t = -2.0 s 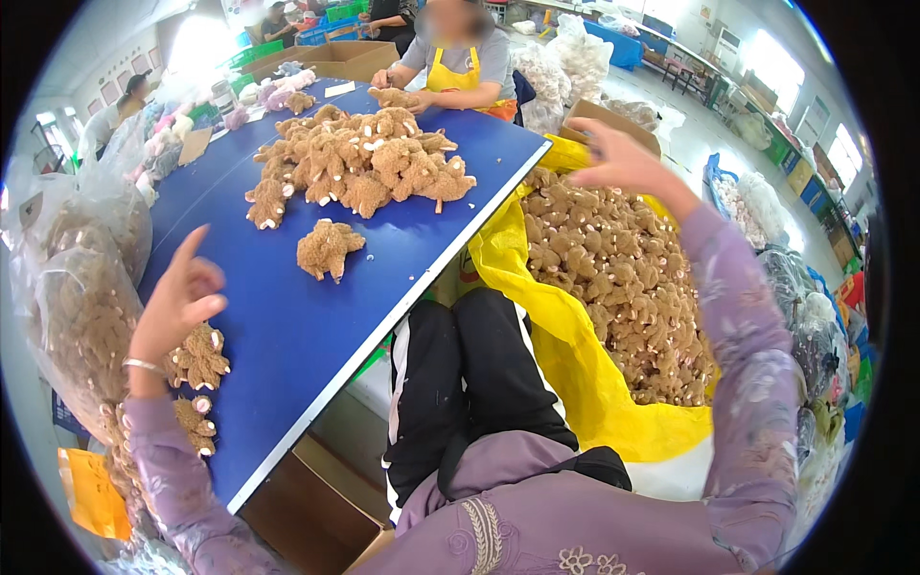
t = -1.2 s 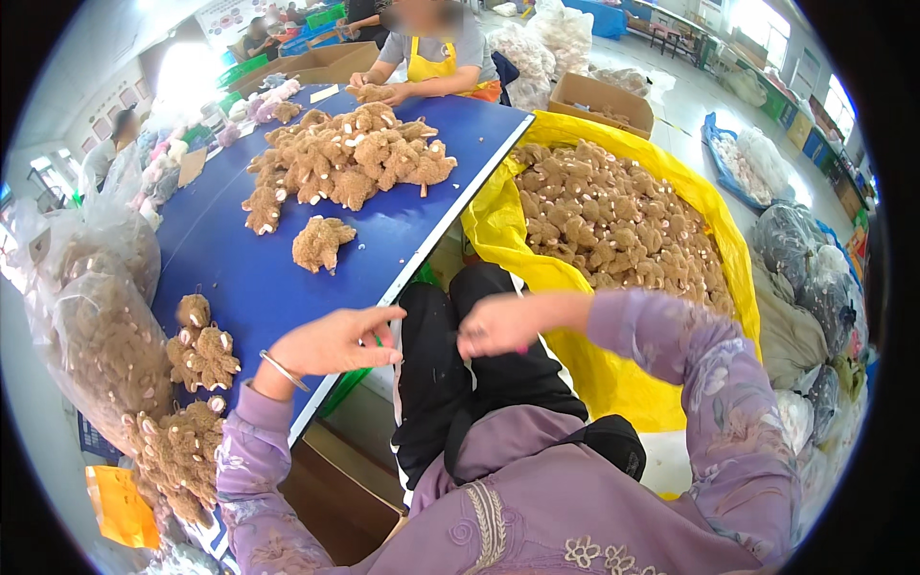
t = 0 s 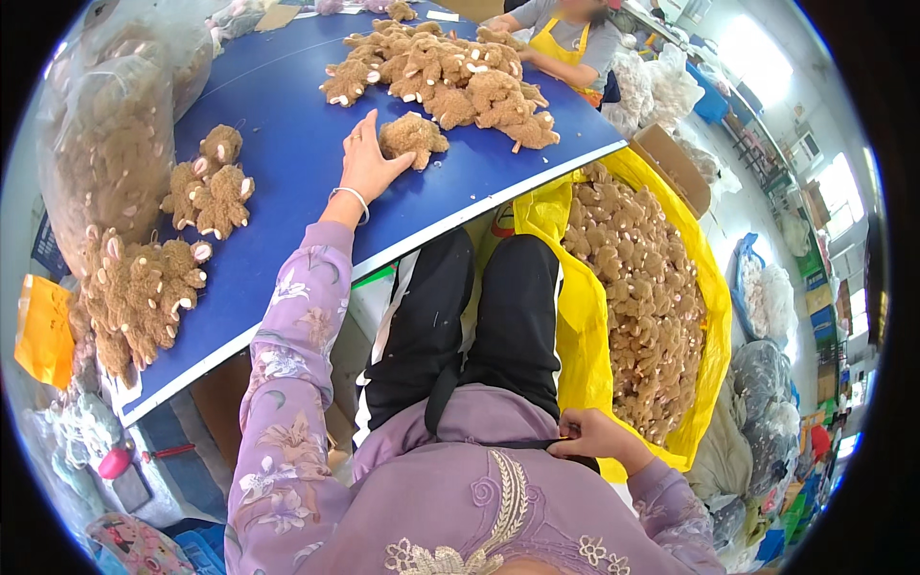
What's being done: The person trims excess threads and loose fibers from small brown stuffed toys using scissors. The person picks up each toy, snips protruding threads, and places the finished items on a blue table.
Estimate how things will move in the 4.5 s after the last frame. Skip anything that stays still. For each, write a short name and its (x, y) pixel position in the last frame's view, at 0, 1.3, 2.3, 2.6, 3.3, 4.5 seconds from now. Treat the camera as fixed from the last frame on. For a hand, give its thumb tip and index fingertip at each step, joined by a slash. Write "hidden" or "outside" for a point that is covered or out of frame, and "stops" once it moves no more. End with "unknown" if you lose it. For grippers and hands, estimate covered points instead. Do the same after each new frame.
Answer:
small brown stuffed toy: (413, 138) (440, 117) (438, 110) (443, 110) (444, 116) (437, 99)
left hand: (408, 155)/(373, 112) (414, 128)/(422, 132) (413, 125)/(421, 127) (421, 123)/(426, 124) (411, 124)/(419, 123) (397, 112)/(405, 114)
right hand: (554, 449)/(572, 436) (452, 134)/(448, 127) (453, 138)/(457, 123) (455, 137)/(458, 122) (464, 146)/(473, 139) (451, 128)/(453, 132)

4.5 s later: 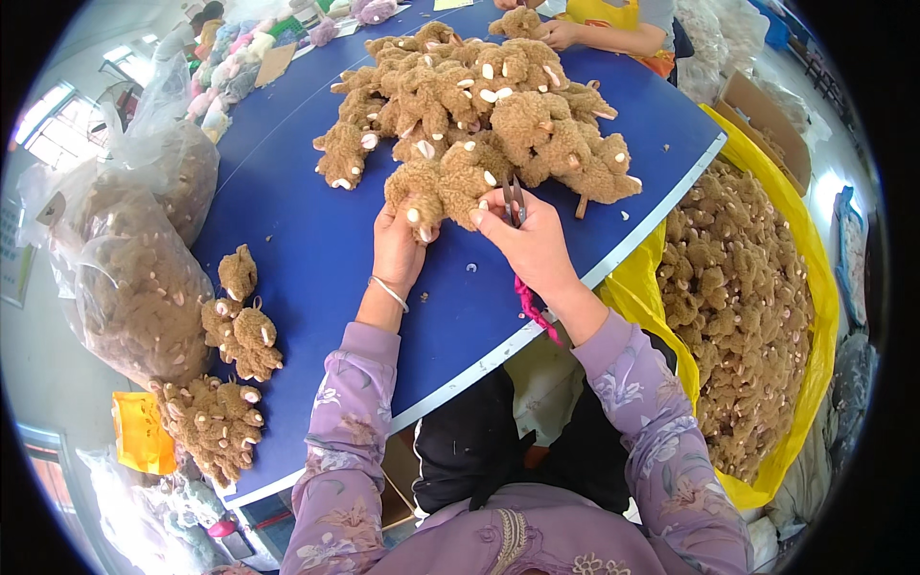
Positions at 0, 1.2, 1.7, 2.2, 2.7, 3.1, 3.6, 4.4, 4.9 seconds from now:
small brown stuffed toy: (441, 187) (461, 190) (462, 201) (505, 253) (483, 232) (488, 230) (472, 208) (422, 217) (243, 352)
thread snips with pink cord: (515, 204) (523, 183) (540, 177) (554, 172) (542, 199) (526, 200) (546, 182) (500, 210) (515, 201)
left hand: (410, 192)/(422, 187) (416, 197)/(417, 173) (440, 211)/(435, 190) (438, 204)/(441, 201) (453, 234)/(469, 222) (491, 263)/(496, 264) (466, 246)/(477, 242) (392, 219)/(394, 202) (344, 149)/(326, 136)
right hand: (478, 215)/(485, 216) (488, 203)/(491, 191) (511, 185)/(507, 193) (529, 168)/(514, 180) (537, 164)/(515, 175) (498, 210)/(489, 199) (543, 150)/(521, 178) (470, 223)/(468, 218) (496, 209)/(492, 216)

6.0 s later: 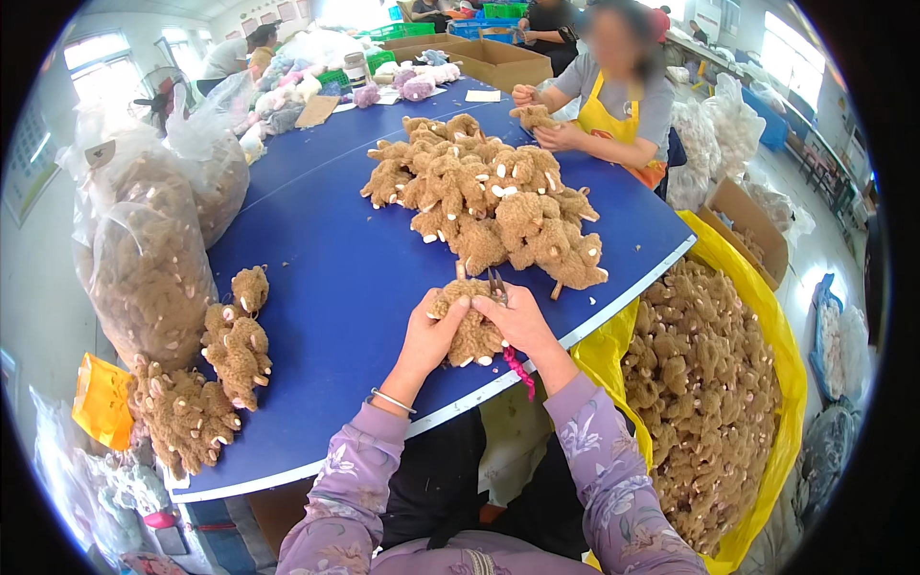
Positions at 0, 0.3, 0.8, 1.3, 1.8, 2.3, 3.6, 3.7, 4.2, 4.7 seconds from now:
small brown stuffed toy: (470, 321) (453, 312) (454, 290) (431, 281) (437, 280) (416, 280) (434, 277) (433, 278) (427, 280) (450, 285)
thread snips with pink cord: (497, 289) (519, 267) (505, 281) (487, 309) (488, 305) (478, 298) (466, 322) (470, 317) (468, 327) (529, 278)
left hand: (462, 299)/(461, 297) (422, 276)/(445, 285) (428, 278)/(437, 279) (411, 278)/(421, 271) (453, 300)/(450, 281) (441, 286)/(441, 284) (453, 292)/(457, 302) (455, 291)/(459, 303) (441, 285)/(447, 291) (445, 291)/(452, 291)
right hand: (474, 300)/(469, 295) (496, 274)/(486, 274) (476, 286)/(476, 282) (465, 310)/(471, 292) (469, 303)/(480, 304) (458, 298)/(465, 305) (453, 323)/(459, 312) (454, 319)/(465, 312) (452, 326)/(466, 321) (498, 282)/(512, 269)

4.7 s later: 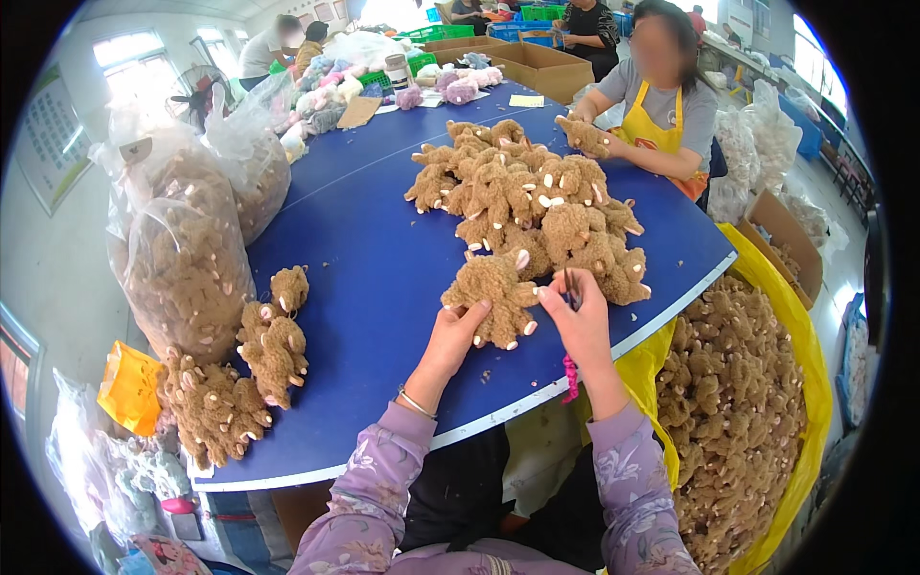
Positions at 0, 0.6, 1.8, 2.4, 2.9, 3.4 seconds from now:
small brown stuffed toy: (492, 296) (510, 306) (507, 285) (490, 309) (493, 301) (811, 210)
thread snips with pink cord: (571, 292) (566, 284) (561, 282) (540, 296) (548, 295) (687, 264)
left hand: (486, 302)/(493, 301) (493, 320)/(490, 340) (475, 298)/(479, 289) (453, 284)/(471, 278) (449, 283)/(466, 271) (440, 279)/(470, 281)
right hand: (540, 295)/(554, 282) (540, 299)/(546, 306) (533, 298)/(541, 293) (518, 315)/(521, 307) (523, 313)/(525, 296) (671, 252)/(654, 221)

